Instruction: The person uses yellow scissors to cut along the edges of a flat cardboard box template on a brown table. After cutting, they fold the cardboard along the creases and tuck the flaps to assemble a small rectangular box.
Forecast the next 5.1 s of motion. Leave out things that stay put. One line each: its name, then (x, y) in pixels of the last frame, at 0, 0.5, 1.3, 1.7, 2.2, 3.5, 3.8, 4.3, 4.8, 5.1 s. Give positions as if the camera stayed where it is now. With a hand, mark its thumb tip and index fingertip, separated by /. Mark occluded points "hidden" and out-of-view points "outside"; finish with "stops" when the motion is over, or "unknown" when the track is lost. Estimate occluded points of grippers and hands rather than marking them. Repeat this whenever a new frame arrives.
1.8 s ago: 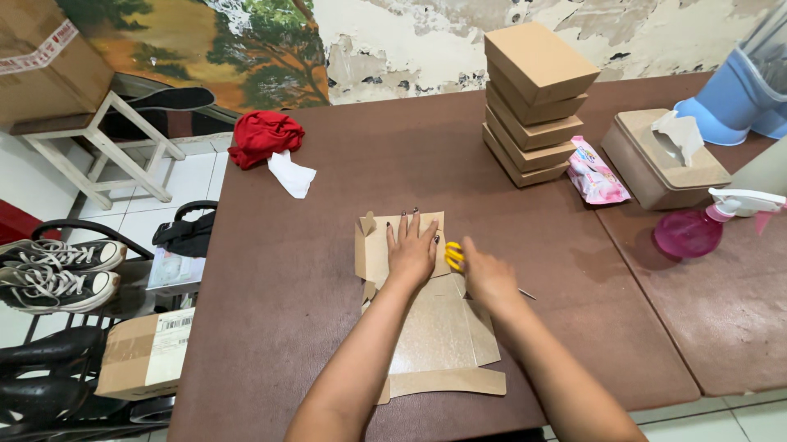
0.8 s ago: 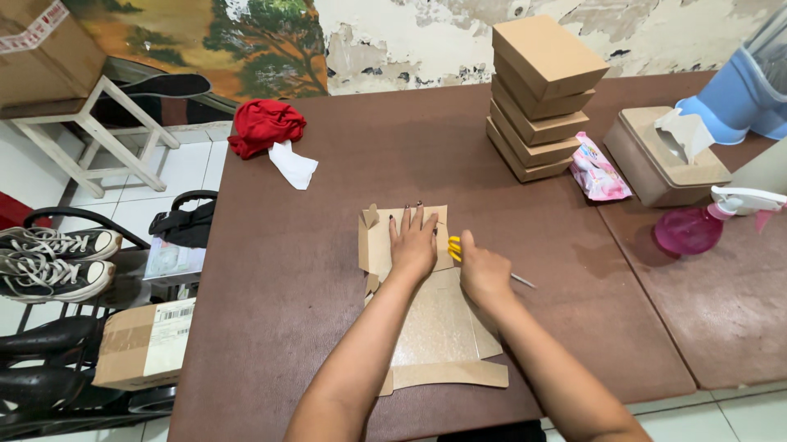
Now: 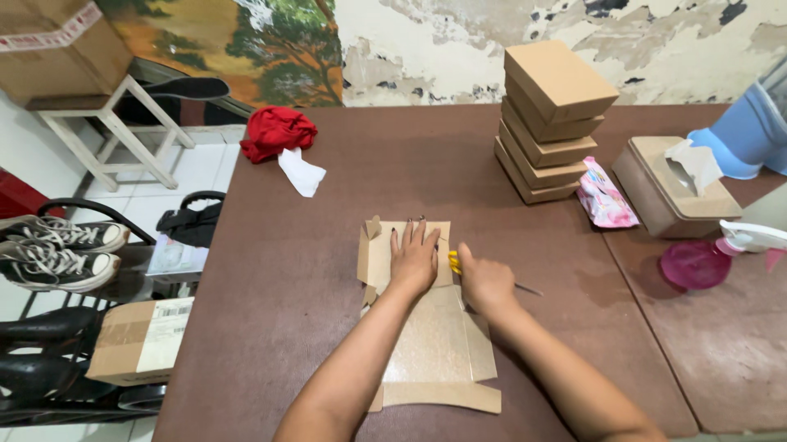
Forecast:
yellow-handled scissors: (457, 263) (456, 266) (455, 251) (455, 255) (450, 253) (448, 257) (450, 253) (449, 257) (448, 245) (447, 255)
right hand: (470, 271)/(467, 254) (469, 271)/(468, 261) (466, 261)/(464, 245) (466, 263)/(465, 250) (459, 260)/(459, 248) (459, 264)/(457, 248) (459, 258)/(459, 247) (457, 262)/(458, 249) (459, 252)/(455, 232) (459, 260)/(457, 246)

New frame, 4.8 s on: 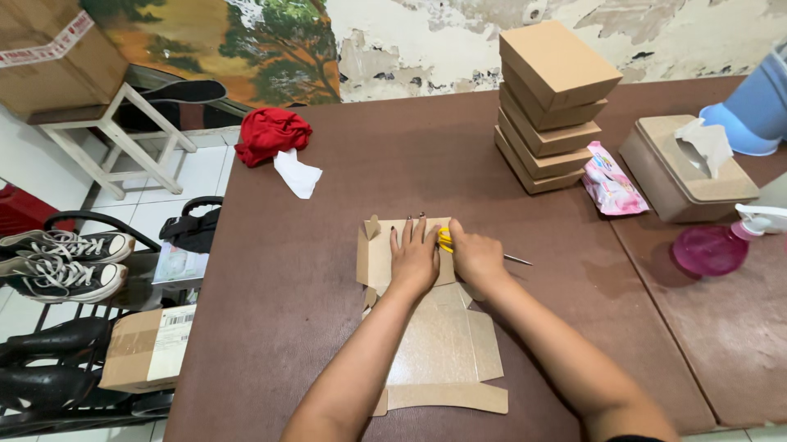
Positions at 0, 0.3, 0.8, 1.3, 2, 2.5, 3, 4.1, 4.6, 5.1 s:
right hand: (460, 247)/(456, 227) (461, 256)/(458, 241) (460, 241)/(460, 225) (461, 240)/(460, 226) (460, 245)/(459, 227) (461, 247)/(459, 230) (462, 253)/(460, 238) (461, 242)/(461, 229) (462, 248)/(460, 236) (461, 254)/(460, 243)

